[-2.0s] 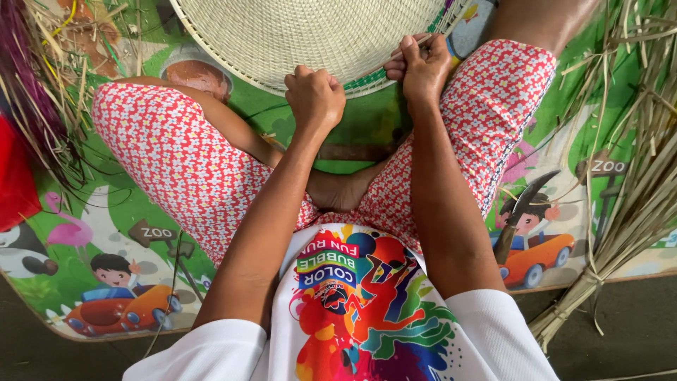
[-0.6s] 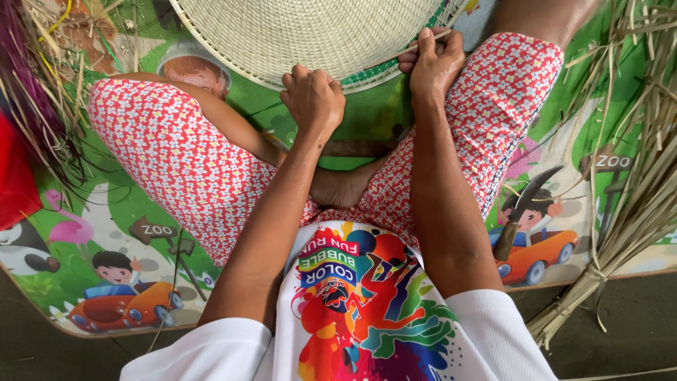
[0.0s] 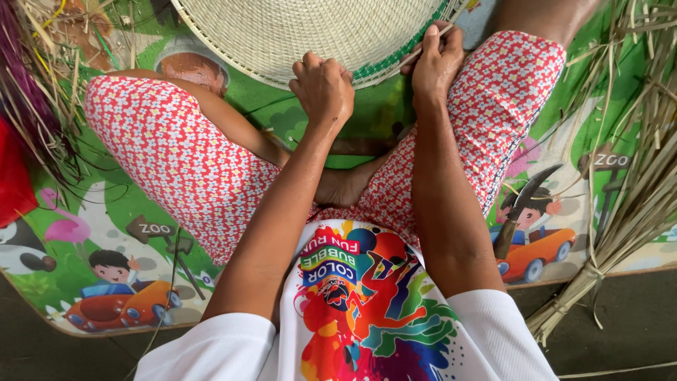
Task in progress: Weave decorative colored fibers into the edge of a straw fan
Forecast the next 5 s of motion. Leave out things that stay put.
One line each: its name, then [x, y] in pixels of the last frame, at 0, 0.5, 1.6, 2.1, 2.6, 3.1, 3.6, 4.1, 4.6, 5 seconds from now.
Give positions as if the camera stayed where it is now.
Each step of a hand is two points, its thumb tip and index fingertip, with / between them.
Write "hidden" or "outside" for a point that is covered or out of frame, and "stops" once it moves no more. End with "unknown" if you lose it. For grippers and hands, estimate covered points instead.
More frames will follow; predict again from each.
thin wooden weaving needle: [432, 38] [403, 47] hidden [392, 58] [418, 46] hidden hidden hidden hidden hidden
long green fiber strip: [270, 103] [283, 99] [294, 97] [336, 80] [355, 74] [360, 71] [353, 79] [266, 70] [414, 46] [466, 23]
left hand: [349, 74]/[342, 78] [349, 115]/[348, 79] [342, 125]/[343, 90] [348, 127]/[343, 94] [347, 127]/[343, 96] [343, 130]/[343, 98] [348, 130]/[341, 96] stops
right hand: [435, 27]/[429, 27] [377, 52]/[388, 59] [411, 42]/[432, 44] [380, 64]/[380, 71] [390, 50]/[401, 52] [403, 50]/[399, 58] [453, 15]/[451, 26] [411, 37]/[415, 53] [437, 19]/[437, 24] [430, 30]/[433, 32]

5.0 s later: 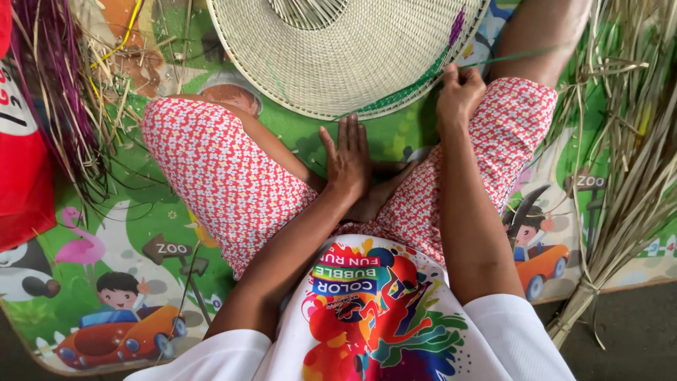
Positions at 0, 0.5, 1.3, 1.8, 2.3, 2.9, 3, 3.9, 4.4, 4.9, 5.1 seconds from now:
long green fiber strip: [465, 66] [456, 75] [453, 60] [464, 98] [468, 65] [469, 68] [466, 71] [475, 66] [485, 69] stops
left hand: [367, 154]/[361, 126] [364, 155]/[361, 127] [358, 156]/[361, 128] [357, 158]/[359, 131] [368, 159]/[363, 129] [375, 167]/[363, 130] [374, 168]/[363, 130] [368, 159]/[363, 128] [367, 158]/[364, 128] [373, 166]/[363, 130] [372, 161]/[363, 129]
right hand: [436, 70]/[438, 72] [412, 82]/[417, 79] [402, 85]/[407, 85] [395, 93]/[397, 95] [403, 88]/[409, 92] [401, 91]/[409, 95] [407, 87]/[413, 91] [398, 91]/[405, 96] stops

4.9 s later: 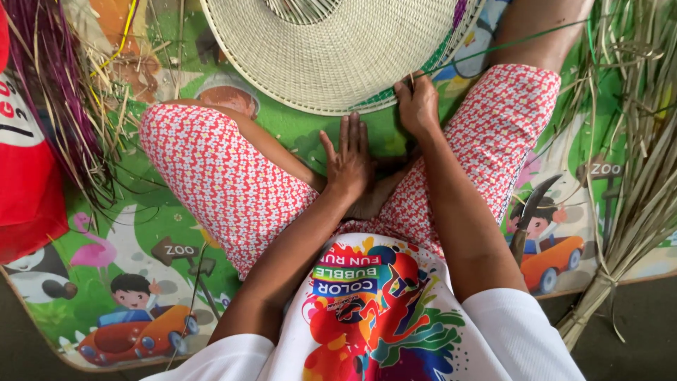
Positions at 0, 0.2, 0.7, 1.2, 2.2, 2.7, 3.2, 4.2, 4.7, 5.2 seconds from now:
thin wooden weaving needle: [413, 81] [414, 80] [412, 82] [413, 81] [413, 81] [413, 82] [413, 83] [413, 84] [427, 118] [417, 113]
long green fiber strip: [487, 51] [486, 52] [485, 54] [483, 64] [483, 110] [483, 111] [492, 122] [508, 123] [478, 114] [262, 66]
left hand: [375, 160]/[363, 124] [372, 155]/[362, 123] [368, 154]/[363, 123] [374, 158]/[362, 123] [372, 156]/[363, 123] [374, 157]/[363, 122] [372, 157]/[363, 120] [363, 92]/[368, 93] [375, 120]/[380, 104] [136, 18]/[153, 35]
right hand: [399, 84]/[405, 85] [397, 84]/[404, 88] [396, 85]/[401, 85] [397, 84]/[401, 84] [398, 83]/[402, 87] [398, 83]/[402, 86] [414, 95]/[404, 110] [413, 88]/[419, 97] [407, 125]/[408, 129] [523, 111]/[531, 117]

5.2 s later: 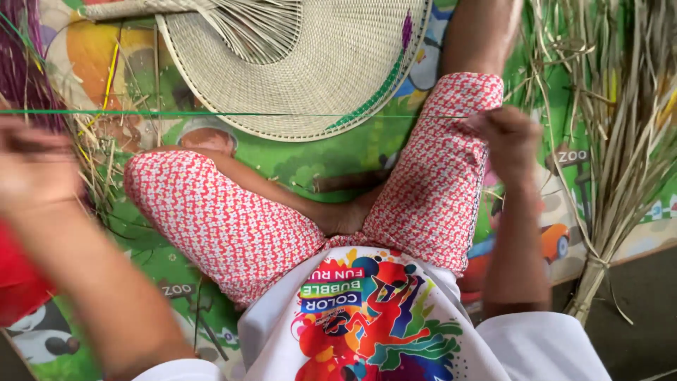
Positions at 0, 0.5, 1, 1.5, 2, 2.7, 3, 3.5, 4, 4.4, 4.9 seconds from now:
thin wooden weaving needle: [374, 132] [364, 128] [354, 125] [343, 122] [360, 118] [378, 113] [370, 115] [357, 114] [351, 115] [348, 118] [347, 121]
long green fiber strip: [212, 113] [216, 110] [220, 107] [211, 163] [161, 91] [173, 98] [170, 103] [168, 106] [175, 108] [177, 110] [227, 169]
left hand: [108, 85]/[125, 96] [54, 47]/[53, 35] [281, 162]/[281, 157] [308, 147]/[314, 135] [255, 133]/[255, 131] [275, 146]/[272, 147] [282, 149]/[282, 151] [302, 167]/[303, 169] [301, 161]/[301, 165] [300, 161]/[303, 164] [301, 151]/[303, 153]
right hand: [471, 117]/[480, 121] [409, 124]/[410, 125] [334, 139]/[342, 136] [319, 137]/[330, 138] [400, 95]/[394, 107] [384, 109]/[379, 105] [385, 108]/[386, 103] [373, 105]/[375, 100] [366, 105]/[367, 100] [363, 105]/[364, 100] [360, 109]/[367, 106]

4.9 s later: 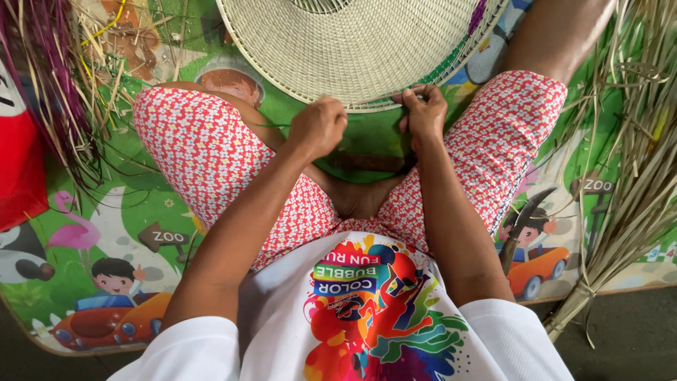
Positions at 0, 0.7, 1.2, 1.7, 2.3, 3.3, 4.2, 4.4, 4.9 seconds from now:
thin wooden weaving needle: [389, 98] [387, 98] [387, 97] [392, 98] [417, 94] [412, 93] [410, 104] stops
long green fiber strip: [264, 126] [262, 119] [263, 120] [266, 127] [269, 120] [270, 127] [272, 129] [273, 121] [273, 114]
left hand: [338, 121]/[338, 124] [329, 104]/[330, 107] [330, 103]/[329, 106] [334, 104]/[332, 107] [326, 106]/[324, 102] [336, 101]/[330, 102] [336, 104]/[335, 106] [327, 105]/[330, 106] [329, 107]/[331, 102]
right hand: [408, 89]/[415, 87] [408, 89]/[414, 86] [412, 87]/[418, 85] [426, 87]/[431, 85] [440, 89]/[446, 85] [437, 89]/[443, 86] [429, 87]/[433, 72] stops

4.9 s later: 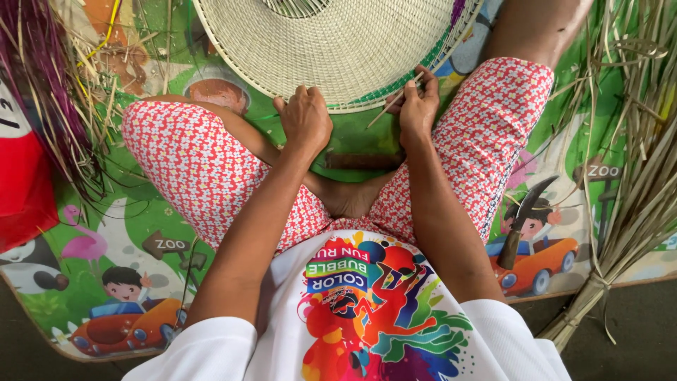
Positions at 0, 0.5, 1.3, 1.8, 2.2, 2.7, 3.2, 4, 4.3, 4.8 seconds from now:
thin wooden weaving needle: [395, 101] [395, 102] [394, 101] [393, 103] [409, 85] [371, 94] [405, 76] [411, 73] [407, 75] [405, 76]
long green fiber strip: [259, 117] [261, 123] [260, 122] [258, 124] [200, 42] [207, 43] [239, 37] [230, 47] stops
left hand: [315, 108]/[317, 102] [324, 107]/[323, 106] [323, 105]/[316, 103] [321, 102]/[320, 103] [334, 104]/[324, 103] [337, 103]/[332, 105] [358, 102]/[362, 94] [342, 103]/[338, 106] stops
right hand: [414, 81]/[417, 68] [413, 82]/[416, 68] [413, 82]/[419, 68] [413, 81]/[419, 67] [394, 80]/[402, 69] [362, 100]/[366, 103] [386, 76]/[386, 84] [408, 62]/[416, 65] stops

